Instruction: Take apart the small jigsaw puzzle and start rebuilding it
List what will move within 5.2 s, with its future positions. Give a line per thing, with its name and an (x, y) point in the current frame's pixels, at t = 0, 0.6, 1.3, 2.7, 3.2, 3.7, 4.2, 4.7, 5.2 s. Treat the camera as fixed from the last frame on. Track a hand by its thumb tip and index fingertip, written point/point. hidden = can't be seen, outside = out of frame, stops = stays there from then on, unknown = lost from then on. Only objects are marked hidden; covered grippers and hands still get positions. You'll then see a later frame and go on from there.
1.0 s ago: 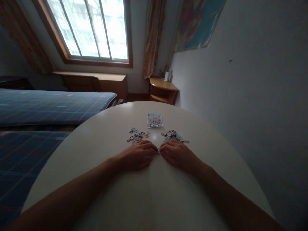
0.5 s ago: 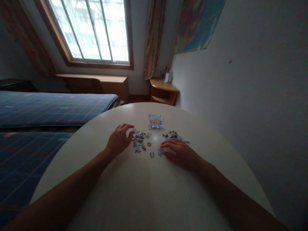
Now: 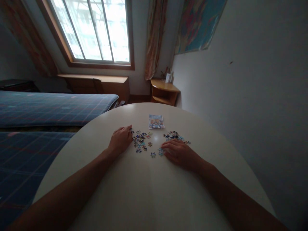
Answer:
left hand: (130, 132)/(132, 127) (141, 143)/(142, 144) (142, 142)/(145, 143) (153, 148)/(155, 150) (152, 148)/(154, 150) (151, 146)/(153, 148) (155, 149)/(156, 151) stops
right hand: (165, 153)/(161, 149) (166, 153)/(161, 150) (164, 153)/(160, 154) (163, 154)/(160, 149) (161, 157)/(157, 153) (160, 161)/(155, 156) (159, 155)/(160, 150) (160, 152)/(159, 149) (161, 151)/(159, 149)

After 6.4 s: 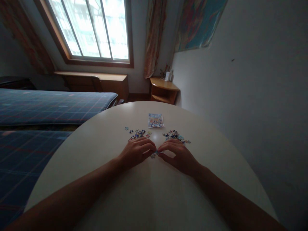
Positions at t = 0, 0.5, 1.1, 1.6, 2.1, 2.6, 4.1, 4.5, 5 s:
left hand: (155, 150)/(155, 151) (154, 151)/(158, 150) (152, 147)/(154, 147) (152, 149)/(154, 147) (152, 148)/(153, 148) (153, 149)/(154, 149) (141, 138)/(145, 133) (131, 134)/(133, 133) (135, 146)/(138, 144)
right hand: (159, 154)/(158, 153) (159, 153)/(160, 152) (160, 155)/(160, 154) (161, 155)/(157, 151) (159, 155)/(156, 149) (158, 154)/(156, 150) (161, 163)/(154, 160) (176, 139)/(172, 134) (176, 137)/(173, 134)

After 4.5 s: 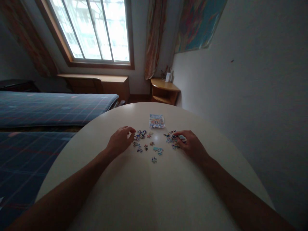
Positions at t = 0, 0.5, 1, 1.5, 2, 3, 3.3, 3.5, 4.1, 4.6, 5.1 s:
blue-grey patterned jigsaw piece: (154, 160) (154, 160) (154, 160) (154, 160) (154, 160) (158, 165) stops
left hand: (133, 134)/(135, 133) (137, 146)/(140, 144) (138, 146)/(138, 145) (138, 146)/(138, 147) (142, 143)/(144, 144) (158, 164)/(161, 148) (156, 161)/(163, 153) (156, 160)/(163, 153) (154, 154)/(160, 152) (159, 153)/(161, 150) (158, 151)/(158, 151)
right hand: (178, 138)/(174, 134) (177, 137)/(174, 134) (178, 138)/(175, 135) (177, 139)/(174, 137) (170, 146)/(167, 139) (168, 156)/(166, 152) (167, 154)/(165, 150) (167, 153)/(166, 150) (167, 151)/(164, 150) (164, 150)/(163, 149) (162, 150)/(163, 147)

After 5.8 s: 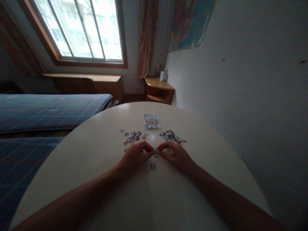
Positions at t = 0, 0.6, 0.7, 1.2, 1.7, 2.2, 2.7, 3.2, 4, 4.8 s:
left hand: (153, 152)/(153, 151) (153, 156)/(157, 157) stops
right hand: (158, 152)/(157, 151) (164, 150)/(160, 149) (163, 151)/(160, 149) (164, 153)/(160, 152) (162, 153)/(159, 153) (162, 156)/(160, 153) (162, 156)/(162, 152) (163, 153)/(163, 151) (165, 152)/(163, 151) (168, 147)/(167, 141)

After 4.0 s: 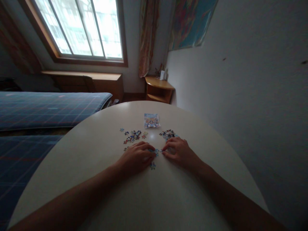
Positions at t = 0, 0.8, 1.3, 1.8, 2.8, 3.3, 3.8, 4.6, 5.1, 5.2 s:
right hand: (165, 152)/(163, 150) (167, 147)/(167, 140) (166, 148)/(165, 144) (172, 144)/(170, 141) (173, 144)/(171, 140) (171, 145)/(169, 141) (172, 141)/(170, 142) (170, 148)/(168, 149) (169, 153)/(166, 151) (169, 153)/(167, 151)

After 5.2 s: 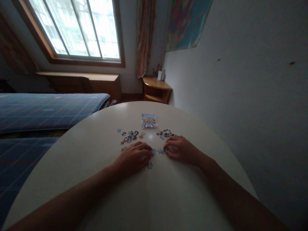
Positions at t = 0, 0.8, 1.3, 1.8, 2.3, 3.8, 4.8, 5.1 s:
left hand: (150, 156)/(153, 157) (150, 156)/(153, 157) (150, 156)/(152, 157) (150, 156)/(153, 156) (150, 156)/(153, 157) (149, 156)/(153, 157) (151, 156)/(153, 154) (151, 152)/(152, 150)
right hand: (167, 152)/(164, 151) (171, 151)/(162, 147) (173, 153)/(170, 153) (172, 152)/(169, 153) (170, 154)/(165, 149) (169, 153)/(166, 149) (156, 152)/(155, 150) (155, 151)/(154, 148)

